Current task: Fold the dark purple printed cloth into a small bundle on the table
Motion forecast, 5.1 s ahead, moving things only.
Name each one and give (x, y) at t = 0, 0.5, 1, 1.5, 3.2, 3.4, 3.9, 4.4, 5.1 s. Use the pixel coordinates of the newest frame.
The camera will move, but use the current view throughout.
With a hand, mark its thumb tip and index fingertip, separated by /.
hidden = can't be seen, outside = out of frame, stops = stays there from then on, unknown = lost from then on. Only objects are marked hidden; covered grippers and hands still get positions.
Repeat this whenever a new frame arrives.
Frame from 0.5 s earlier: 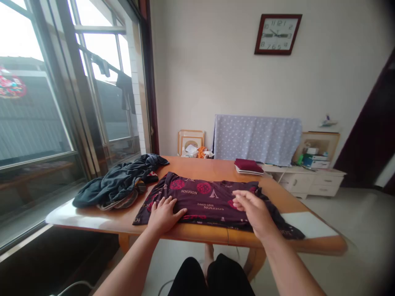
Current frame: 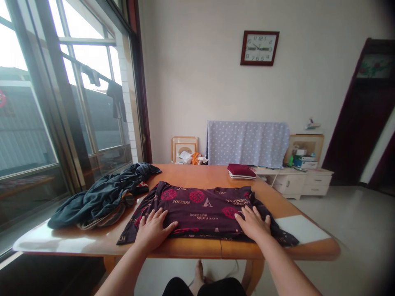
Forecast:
dark purple printed cloth: (205, 213) (205, 212) (209, 213) (208, 212) (209, 202) (208, 203) (213, 213) stops
left hand: (176, 223)/(168, 212) (172, 216)/(170, 211) (154, 214)/(153, 217) (151, 216)/(150, 220) (163, 183)/(164, 181) (162, 184)/(161, 182) (164, 190)/(161, 186) (161, 190)/(158, 191) (158, 195)/(156, 193)
right hand: (239, 214)/(243, 208) (236, 206)/(237, 201) (191, 205)/(191, 208) (184, 202)/(184, 206) (175, 196)/(173, 196) (166, 207)/(161, 203) (167, 209)/(163, 210) (168, 209)/(164, 210) (169, 205)/(167, 207)

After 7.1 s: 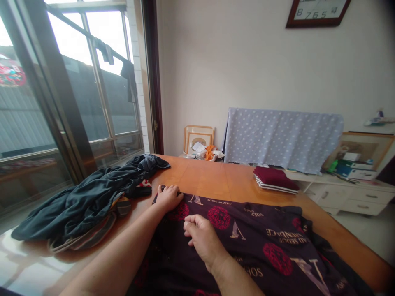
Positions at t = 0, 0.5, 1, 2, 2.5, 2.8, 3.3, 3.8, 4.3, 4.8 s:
dark purple printed cloth: (233, 248) (232, 250) (231, 276) (233, 290) (236, 287) (231, 270) (231, 270) (231, 270) (227, 253) (231, 244)
left hand: (182, 195)/(179, 196) (171, 194)/(172, 192) (131, 242)/(125, 255) (124, 258)/(121, 258) (158, 257)/(156, 239) (164, 265)/(160, 240) (165, 262)/(159, 236) (204, 267)/(199, 241) (245, 260)/(239, 245) outside/(349, 282)
right hand: (186, 224)/(183, 222) (184, 228)/(183, 223) (183, 234)/(182, 228) outside (208, 269)/(204, 266) (237, 260)/(232, 257) (260, 290)/outside (274, 292)/outside (369, 287)/(356, 279) (353, 294)/(349, 292)

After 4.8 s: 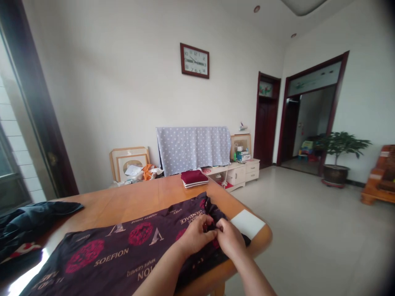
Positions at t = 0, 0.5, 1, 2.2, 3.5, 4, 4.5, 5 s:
dark purple printed cloth: (145, 251) (149, 246) (148, 245) (144, 252) (140, 265) (143, 263) (147, 252) (146, 251)
left hand: (213, 235)/(213, 225) (199, 218)/(198, 219) (181, 209)/(184, 207) (197, 216)/(200, 218) (179, 271)/(178, 257) (182, 272)/(180, 255) (210, 242)/(212, 240) (212, 249)/(214, 239)
right hand: (219, 231)/(218, 231) (219, 213)/(217, 216) (213, 208)/(210, 210) (207, 223)/(209, 228) (231, 231)/(228, 226) (223, 237)/(222, 241) (216, 200)/(215, 203) (201, 201)/(198, 198)

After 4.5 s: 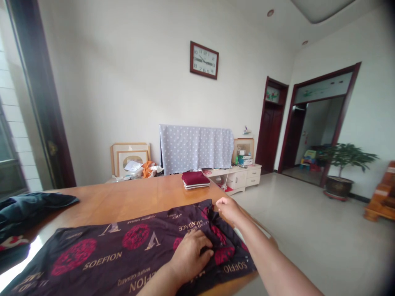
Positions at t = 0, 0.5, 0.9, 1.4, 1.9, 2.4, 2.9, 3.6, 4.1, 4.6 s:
dark purple printed cloth: (142, 257) (141, 255) (142, 257) (142, 261) (144, 261) (141, 263) (142, 264) (146, 265) (145, 264) (142, 270)
left hand: (212, 253)/(214, 250) (214, 260)/(216, 249) (218, 272)/(220, 239) (217, 264)/(217, 236) (212, 252)/(210, 244) (199, 242)/(195, 250) (200, 246)/(197, 251) (200, 239)/(196, 249) (185, 220)/(184, 231) (183, 222)/(182, 228)
right hand: (219, 205)/(218, 209) (203, 205)/(199, 200) (200, 193)/(199, 191) (202, 193)/(202, 193) (203, 209)/(206, 208) (174, 209)/(169, 205) (170, 209)/(169, 207) (194, 202)/(194, 200) (195, 197)/(196, 191) (196, 200)/(198, 198)

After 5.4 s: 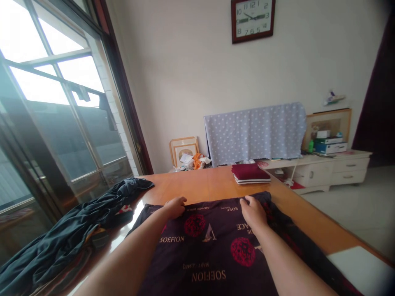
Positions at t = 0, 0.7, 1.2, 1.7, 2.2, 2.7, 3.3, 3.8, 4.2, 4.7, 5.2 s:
left hand: (184, 210)/(187, 202) (184, 209)/(179, 207) (179, 207)/(178, 206) (186, 205)/(188, 204) (162, 207)/(161, 208) (160, 203)/(161, 200) (164, 202)/(161, 208) (146, 205)/(149, 199) (147, 207)/(146, 207) (150, 203)/(149, 201) (162, 202)/(160, 206)

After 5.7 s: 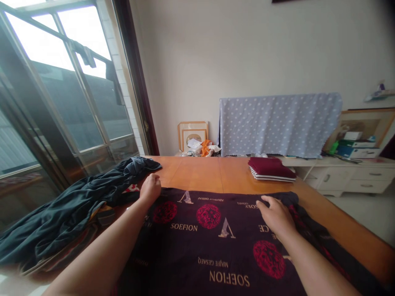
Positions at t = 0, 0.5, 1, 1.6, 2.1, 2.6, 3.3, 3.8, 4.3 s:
left hand: (159, 180)/(160, 179) (165, 192)/(163, 190) (184, 191)/(183, 190) (200, 207)/(195, 196) (199, 206)/(194, 196) (191, 229)/(185, 211) unknown

